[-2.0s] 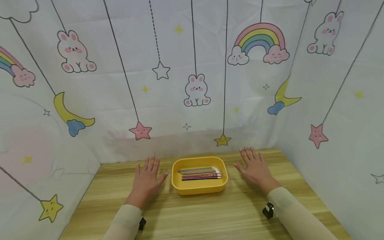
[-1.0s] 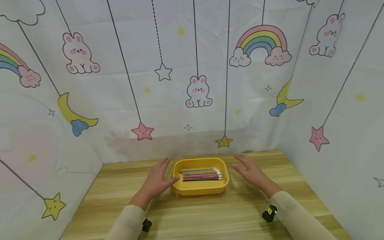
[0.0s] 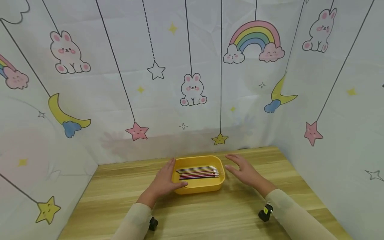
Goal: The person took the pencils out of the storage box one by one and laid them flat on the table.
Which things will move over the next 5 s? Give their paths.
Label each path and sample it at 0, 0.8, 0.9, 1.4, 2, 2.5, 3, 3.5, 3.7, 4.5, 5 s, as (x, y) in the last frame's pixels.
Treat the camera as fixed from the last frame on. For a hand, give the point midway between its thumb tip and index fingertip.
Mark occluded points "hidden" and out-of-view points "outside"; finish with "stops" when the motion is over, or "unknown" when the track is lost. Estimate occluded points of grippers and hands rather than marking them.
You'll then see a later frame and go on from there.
right hand: (221, 160) (218, 162) (217, 162) (202, 167) (192, 174) (191, 176) (190, 178) (189, 180) (189, 180) (189, 180) (189, 175)

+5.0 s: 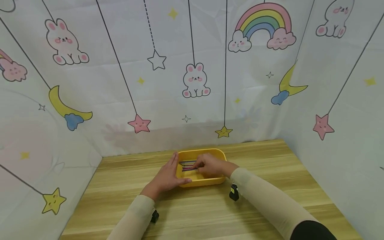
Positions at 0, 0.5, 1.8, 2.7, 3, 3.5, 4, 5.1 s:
dark blue pencil: (200, 167) (204, 162) (240, 149) (246, 151) (245, 153) stops
right hand: (192, 169) (197, 163) (230, 149) (236, 151) stops

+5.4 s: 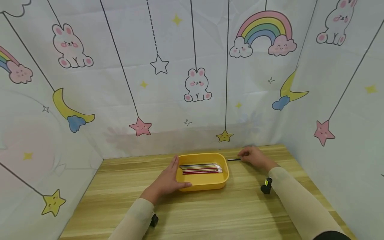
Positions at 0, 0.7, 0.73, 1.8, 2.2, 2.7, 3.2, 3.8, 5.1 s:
right hand: (235, 156) (223, 152) (222, 153) (198, 163) (195, 169) (194, 173) (194, 173) (193, 175) (196, 168)

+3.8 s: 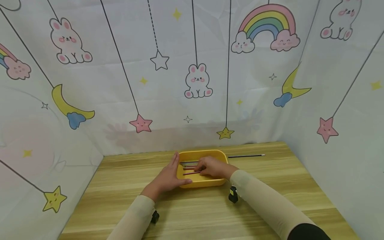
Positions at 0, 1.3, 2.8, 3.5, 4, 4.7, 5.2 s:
red striped pencil: (202, 172) (204, 165) (236, 151) (247, 149) (249, 153) (249, 156) (248, 158)
right hand: (193, 172) (196, 165) (227, 151) (238, 148) (240, 152) (239, 155) (238, 156)

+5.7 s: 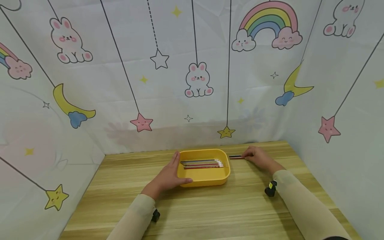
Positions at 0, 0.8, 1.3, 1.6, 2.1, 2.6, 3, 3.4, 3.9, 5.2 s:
right hand: (238, 157) (237, 156) (238, 156) (235, 152) (217, 154) (206, 162) (200, 166) (198, 168) stops

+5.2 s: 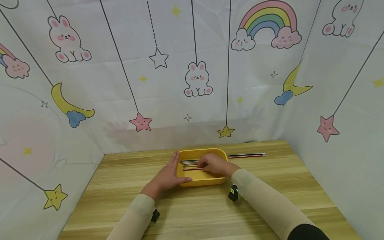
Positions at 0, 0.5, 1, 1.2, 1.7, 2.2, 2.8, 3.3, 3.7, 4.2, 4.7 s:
red striped pencil: (202, 169) (203, 170) (201, 168) (201, 165) (204, 161) (213, 158) (225, 155) (233, 153) (239, 152) (248, 151) (249, 152)
right hand: (196, 168) (196, 170) (195, 168) (196, 166) (199, 162) (206, 159) (219, 154) (226, 152) (233, 152) (241, 150) (242, 152)

